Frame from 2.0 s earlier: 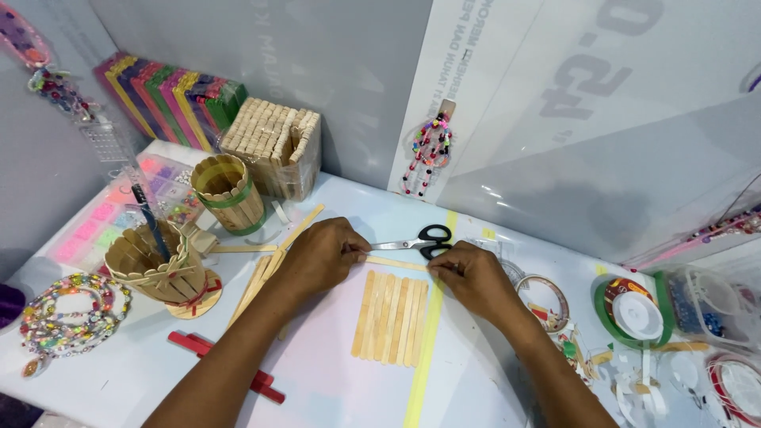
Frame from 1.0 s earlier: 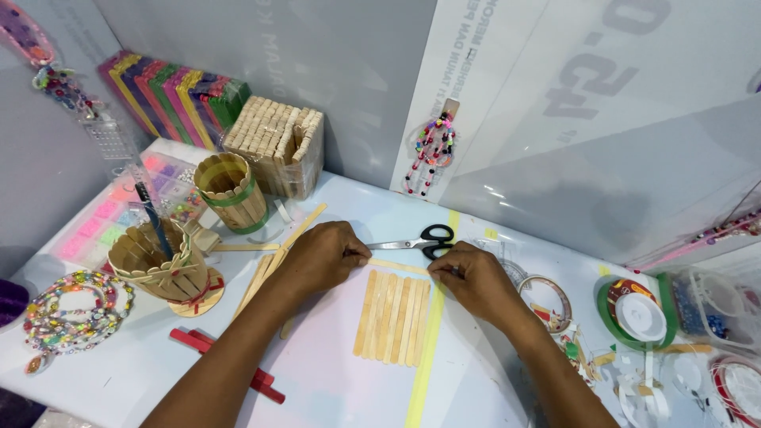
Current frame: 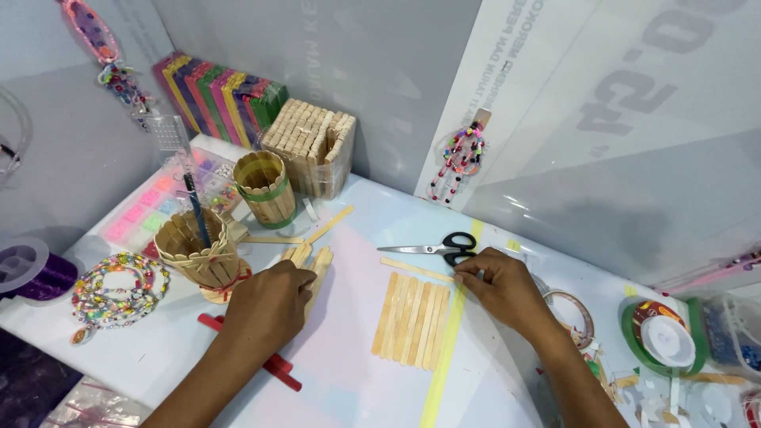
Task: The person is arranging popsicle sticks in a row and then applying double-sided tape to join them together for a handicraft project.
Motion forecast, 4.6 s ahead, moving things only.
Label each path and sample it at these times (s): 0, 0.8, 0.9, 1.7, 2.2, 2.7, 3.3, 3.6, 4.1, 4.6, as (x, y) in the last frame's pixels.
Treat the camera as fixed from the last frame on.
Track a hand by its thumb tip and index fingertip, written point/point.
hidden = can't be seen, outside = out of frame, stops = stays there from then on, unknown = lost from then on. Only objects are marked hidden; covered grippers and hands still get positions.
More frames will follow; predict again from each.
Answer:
wooden popsicle stick: hidden (316, 266) (316, 266) (353, 299) (364, 307) (375, 310) stops
left hand: (302, 292)/(291, 305) (306, 275)/(304, 263) (306, 274)/(306, 265) (346, 301)/(354, 280) (363, 309)/(373, 286) (373, 311)/(381, 287) (374, 311)/(384, 288) (374, 311)/(384, 289) (346, 284)/(353, 267) (304, 269)/(307, 262)
right hand: (459, 275)/(452, 275) (465, 270)/(458, 268) (466, 269)/(459, 268) (469, 267)/(462, 266) (472, 259)/(464, 262) (470, 259)/(465, 262) (464, 266)/(464, 263) (464, 267)/(466, 265) (467, 265)/(472, 267) (466, 259)/(469, 264)

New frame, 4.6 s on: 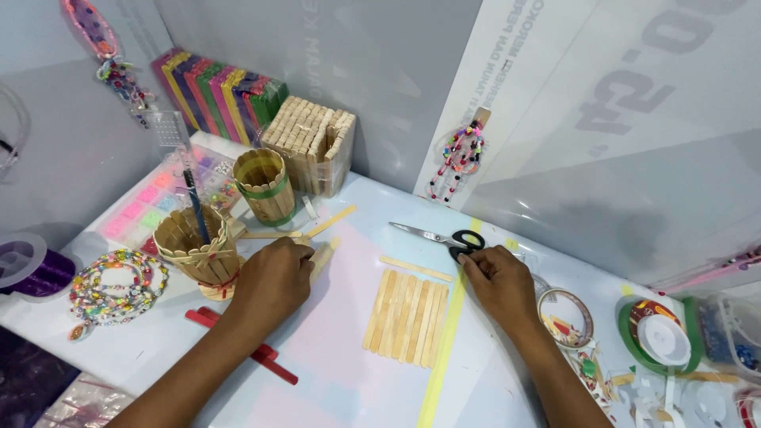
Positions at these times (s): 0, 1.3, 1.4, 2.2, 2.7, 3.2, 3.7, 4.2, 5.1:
wooden popsicle stick: (319, 264) (358, 303) (360, 303) (366, 306) stops
left hand: (304, 267)/(307, 259) (353, 303)/(364, 274) (354, 304)/(366, 275) (362, 306)/(376, 275) (366, 305)/(378, 275) (368, 309)/(379, 275) (366, 308)/(377, 274) (361, 262)/(368, 257) (382, 255)/(384, 257)
right hand: (465, 258)/(468, 263) (469, 257)/(469, 260) (469, 257)/(469, 260) (469, 256)/(469, 261) (469, 255)/(469, 259) (468, 255)/(470, 260) (471, 254)/(471, 256) (455, 273)/(448, 267) (457, 270)/(452, 265)

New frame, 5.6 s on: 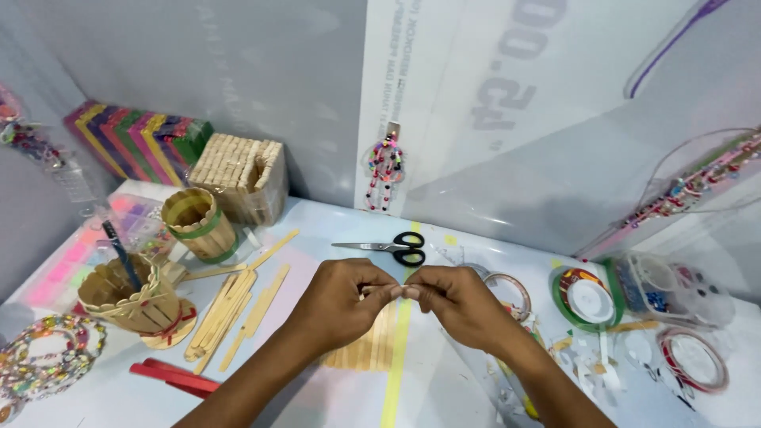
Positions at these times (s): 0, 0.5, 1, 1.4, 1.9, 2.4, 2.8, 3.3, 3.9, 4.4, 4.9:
wooden popsicle stick: (401, 290) (492, 328) (475, 326) (529, 323) (526, 330) (502, 353) (487, 369) (480, 401) (491, 381) (427, 367) (416, 377)
white double-sided tape roll: (504, 297) (504, 297) (504, 297) (504, 299) (476, 321) (435, 329) (443, 345) (438, 368) (454, 319) (357, 270) (376, 271)
left hand: (398, 289)/(399, 296) (380, 309)/(380, 316) (420, 329)/(423, 346) (380, 291)/(386, 303) (417, 326)/(426, 300) (409, 318)/(417, 315) (437, 352)/(445, 326) (449, 377)/(445, 378) (415, 318)/(427, 324) (336, 266)/(349, 285) (350, 273)/(370, 286)
right hand: (408, 289)/(409, 305) (493, 332)/(495, 352) (484, 334)/(476, 343) (513, 330)/(513, 329) (491, 346)/(516, 361) (460, 371)/(467, 359) (452, 365)/(439, 344) (452, 391)/(436, 377) (455, 368)/(451, 350) (422, 364)/(414, 343) (414, 366)/(405, 359)

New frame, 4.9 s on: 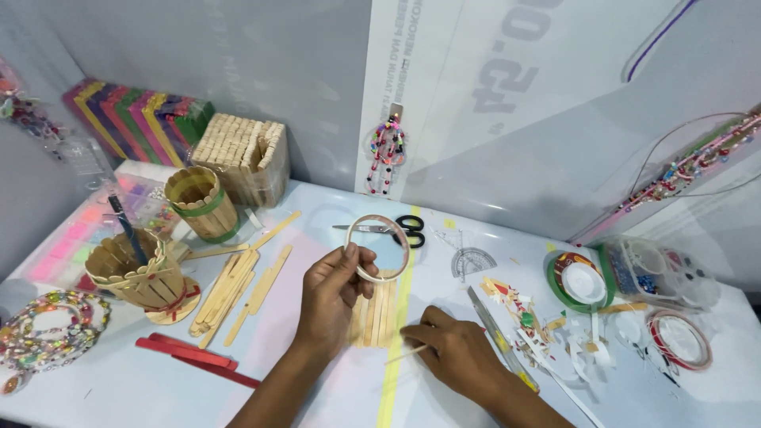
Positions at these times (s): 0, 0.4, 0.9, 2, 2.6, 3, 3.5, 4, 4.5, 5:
wooden popsicle stick: (414, 351) (440, 409) (545, 413) (462, 364) stops
white double-sided tape roll: (377, 248) (391, 249) (395, 253) (414, 273) (380, 284) (395, 265) (440, 234) (443, 237) (414, 264) (418, 268)
left hand: (352, 247)/(372, 261) (359, 253)/(386, 254) (363, 256)/(390, 254) (384, 271)/(405, 265) (381, 273)/(392, 276) (376, 270)/(382, 288) (433, 325)/(425, 331) (452, 358)/(428, 362) (419, 296)/(405, 286) (401, 282)/(414, 286)
right hand: (413, 341)/(404, 334) (441, 388)/(423, 375) (547, 410)/(520, 385) (437, 282)/(429, 275) (396, 309)/(394, 291) (405, 298)/(403, 288) (461, 257)/(449, 246) (461, 263)/(452, 250) (433, 290)/(434, 281) (430, 301)/(431, 301)

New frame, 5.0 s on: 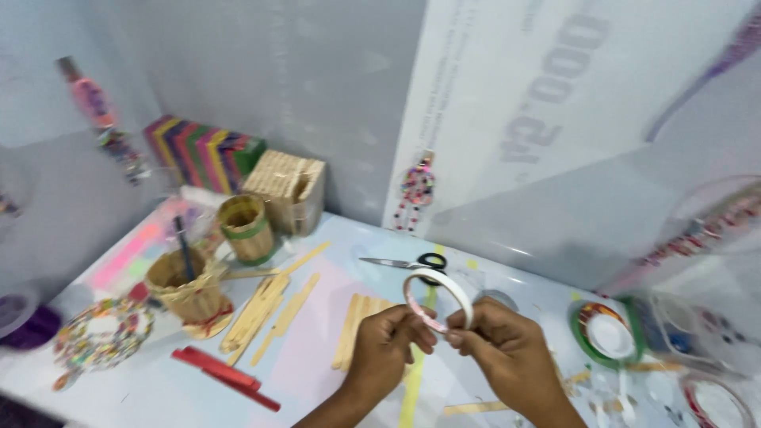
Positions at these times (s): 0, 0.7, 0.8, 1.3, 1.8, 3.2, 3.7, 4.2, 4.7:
white double-sided tape roll: (438, 301) (487, 269) (487, 271) (480, 279) (465, 284) (435, 316) (433, 332) (440, 330) (435, 321)
left hand: (420, 315)/(433, 320) (472, 399)/(486, 390) (478, 408)/(483, 404) (461, 318)/(443, 257) (427, 284)/(435, 273) (423, 287)/(432, 285) (432, 301)/(443, 306) (441, 305)/(446, 311) (430, 300)/(436, 304)
right hand: (450, 333)/(450, 333) (509, 289)/(499, 272) (509, 288)/(496, 271) (504, 292)/(494, 270) (489, 298)/(479, 278) (464, 314)/(454, 313) (452, 319)/(444, 320) (459, 320)/(449, 322) (459, 321)/(452, 322)

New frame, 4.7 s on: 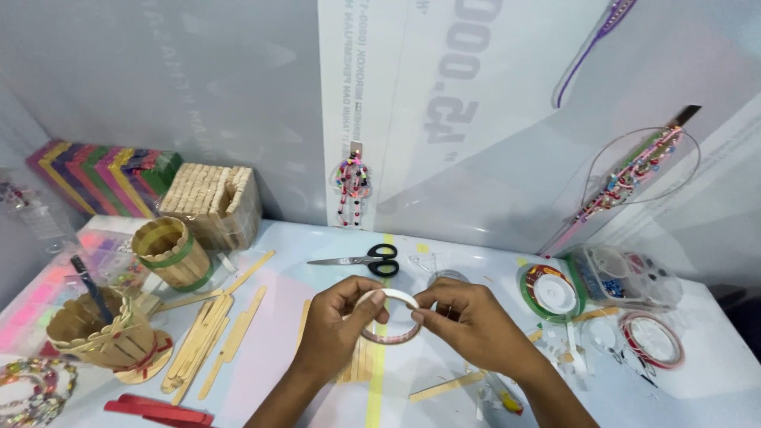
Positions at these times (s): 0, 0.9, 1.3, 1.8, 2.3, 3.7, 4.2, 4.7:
white double-sided tape roll: (389, 316) (401, 318) (400, 320) (405, 315) (402, 318) (375, 308) (373, 307) (392, 293)
left hand: (381, 295)/(388, 298) (410, 309)/(408, 306) (405, 321)/(405, 314) (400, 311)/(395, 333) (398, 324)/(402, 341) (369, 295)/(364, 285) (359, 287)/(362, 279) (386, 299)/(382, 287)
right hand: (412, 314)/(406, 315) (410, 316)/(416, 319) (424, 323)/(416, 311) (435, 328)/(422, 323) (419, 329)/(410, 329) unknown

